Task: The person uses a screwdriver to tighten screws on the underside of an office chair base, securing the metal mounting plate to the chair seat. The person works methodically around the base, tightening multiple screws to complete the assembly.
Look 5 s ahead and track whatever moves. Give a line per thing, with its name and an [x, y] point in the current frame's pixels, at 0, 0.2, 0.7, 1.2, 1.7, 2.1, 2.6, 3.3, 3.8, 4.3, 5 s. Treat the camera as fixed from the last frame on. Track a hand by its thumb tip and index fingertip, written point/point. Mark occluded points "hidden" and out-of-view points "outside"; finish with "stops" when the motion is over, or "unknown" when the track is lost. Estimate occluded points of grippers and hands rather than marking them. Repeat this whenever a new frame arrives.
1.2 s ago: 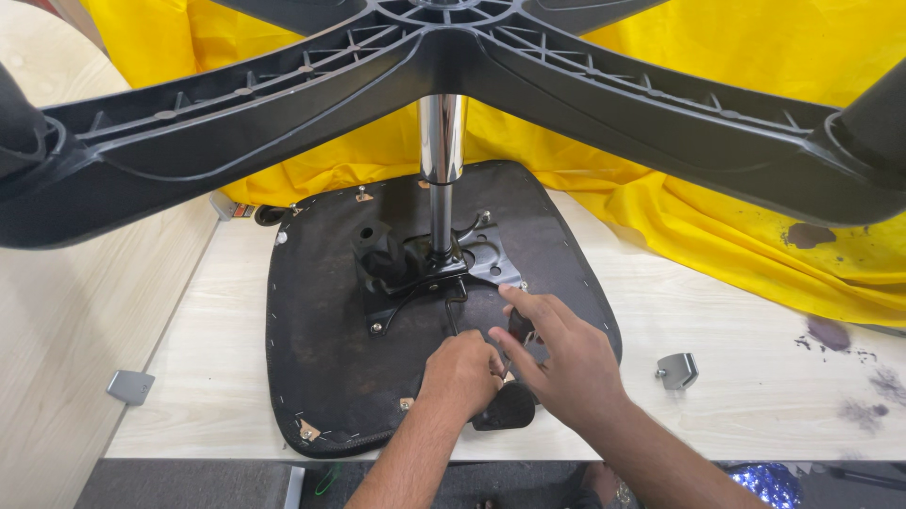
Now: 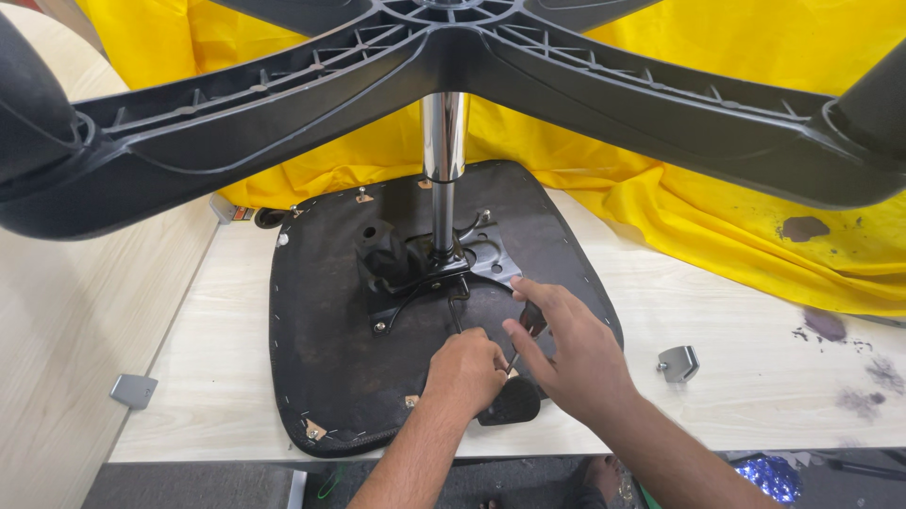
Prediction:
right hand: [513, 330]/[519, 278] [516, 333]/[522, 265] [517, 331]/[532, 259] [506, 336]/[513, 284] [516, 333]/[508, 264] [512, 336]/[507, 273] [505, 339]/[512, 272] [509, 340]/[514, 282] [522, 339]/[534, 284] [524, 331]/[535, 276] [522, 325]/[548, 274]

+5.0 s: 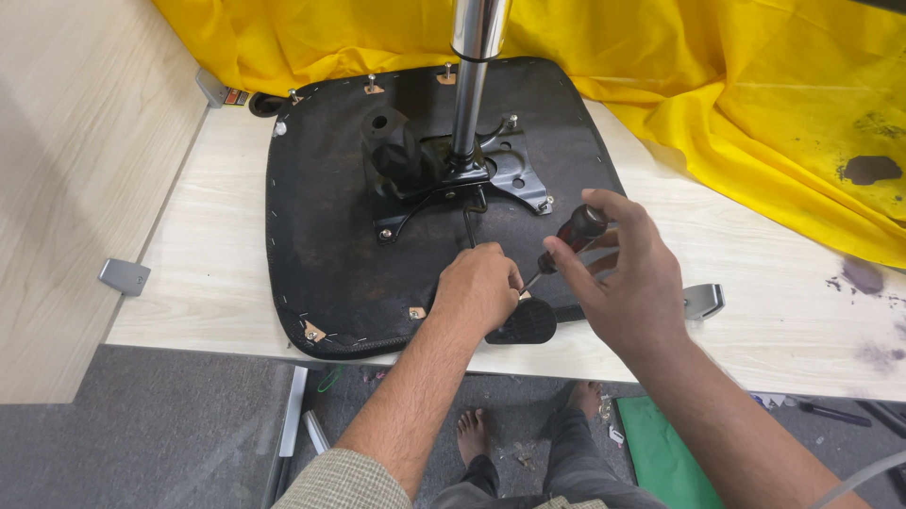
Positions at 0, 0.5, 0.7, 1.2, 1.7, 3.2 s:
screwdriver with dark red and black handle: [565, 242] [552, 243] [556, 245] [552, 259] [566, 249] [551, 239]
right hand: [552, 248]/[591, 192] [533, 258]/[572, 201] [537, 259]/[573, 200] [528, 272]/[550, 202] [550, 255]/[569, 195] [547, 259]/[579, 188]

